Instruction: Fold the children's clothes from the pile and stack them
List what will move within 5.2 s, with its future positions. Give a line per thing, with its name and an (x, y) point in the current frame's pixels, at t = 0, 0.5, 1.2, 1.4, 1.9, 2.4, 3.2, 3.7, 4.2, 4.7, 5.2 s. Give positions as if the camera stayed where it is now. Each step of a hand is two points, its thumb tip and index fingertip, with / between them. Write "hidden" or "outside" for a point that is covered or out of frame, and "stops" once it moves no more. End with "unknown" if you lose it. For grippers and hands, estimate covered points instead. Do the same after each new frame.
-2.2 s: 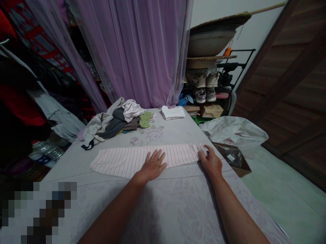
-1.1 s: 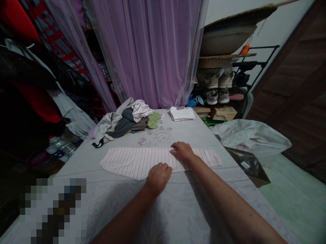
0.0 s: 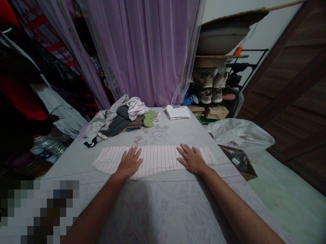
left hand: (142, 159)/(142, 150) (128, 155)/(124, 147) (129, 160)/(124, 152) (133, 168)/(132, 159) (132, 168)/(131, 160) (132, 168)/(132, 159) stops
right hand: (178, 158)/(176, 149) (185, 159)/(184, 149) (197, 158)/(195, 154) (199, 157)/(198, 152) (205, 151)/(209, 144) (202, 146)/(203, 146) (205, 143)/(205, 143) (202, 147)/(205, 150) (208, 150)/(208, 149) (210, 152)/(212, 145) (186, 159)/(186, 151)

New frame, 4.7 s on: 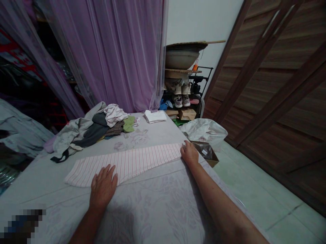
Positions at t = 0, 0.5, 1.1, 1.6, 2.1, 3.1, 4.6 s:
wire-frame eyeglasses: hidden hidden hidden hidden (155, 181) outside outside
left hand: (114, 175)/(114, 167) (116, 176)/(114, 167) (115, 178)/(120, 173) unknown
right hand: (183, 147)/(184, 141) (165, 157)/(165, 150) (168, 157)/(167, 153) stops

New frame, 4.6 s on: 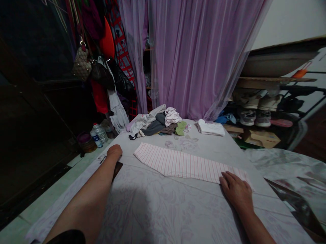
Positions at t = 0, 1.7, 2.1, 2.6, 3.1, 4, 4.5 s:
wire-frame eyeglasses: (102, 158) (95, 174) (96, 173) hidden hidden (99, 167) (99, 167)
left hand: (120, 154)/(119, 152) (112, 162)/(107, 163) (106, 165)/(106, 162) unknown
right hand: (222, 178)/(222, 174) (223, 179)/(222, 175) (223, 179)/(223, 175) (223, 179)/(222, 175) (223, 178)/(222, 174) (222, 176)/(221, 172) (198, 167)/(200, 159)

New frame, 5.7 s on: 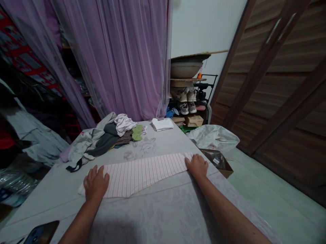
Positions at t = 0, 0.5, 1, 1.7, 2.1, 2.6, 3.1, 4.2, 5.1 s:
left hand: (104, 173)/(101, 166) (94, 177)/(88, 182) (91, 172)/(91, 174) (84, 197)/(88, 183) (75, 171)/(73, 170) (90, 173)/(86, 170) (112, 179)/(113, 172) (111, 195)/(112, 195) (117, 185)/(118, 176)
right hand: (188, 158)/(192, 158) (188, 157)/(193, 161) (189, 150)/(190, 152) (197, 165)/(190, 159) (197, 147)/(195, 146) (189, 153)/(192, 153) (171, 159)/(171, 153) (160, 181)/(159, 179) (130, 162)/(129, 159)

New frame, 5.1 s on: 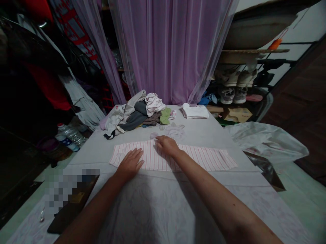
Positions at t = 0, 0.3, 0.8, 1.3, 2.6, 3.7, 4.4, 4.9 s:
left hand: (143, 161)/(144, 153) (142, 163)/(140, 152) (137, 167)/(131, 154) (137, 168)/(132, 156) (112, 162)/(109, 154) (164, 156)/(163, 146) stops
right hand: (157, 144)/(156, 141) (137, 144)/(140, 142) (126, 144)/(130, 144) (122, 143)/(124, 142) (120, 146)/(122, 143) (166, 145)/(167, 145) (166, 145)/(166, 146) (166, 147)/(166, 148)

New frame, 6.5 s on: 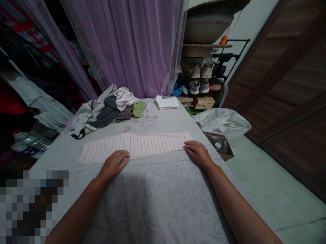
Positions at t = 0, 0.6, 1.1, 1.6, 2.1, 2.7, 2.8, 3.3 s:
left hand: (129, 159)/(130, 159) (126, 157)/(127, 158) (126, 160)/(127, 160) (137, 146)/(139, 142) (142, 143)/(138, 135) (145, 146)/(146, 139) stops
right hand: (186, 149)/(183, 148) (186, 147)/(184, 146) (186, 148)/(184, 147) (187, 137)/(190, 136) (191, 135)/(191, 133) (184, 135)/(187, 133) (186, 135)/(190, 130) (178, 135)/(177, 131)

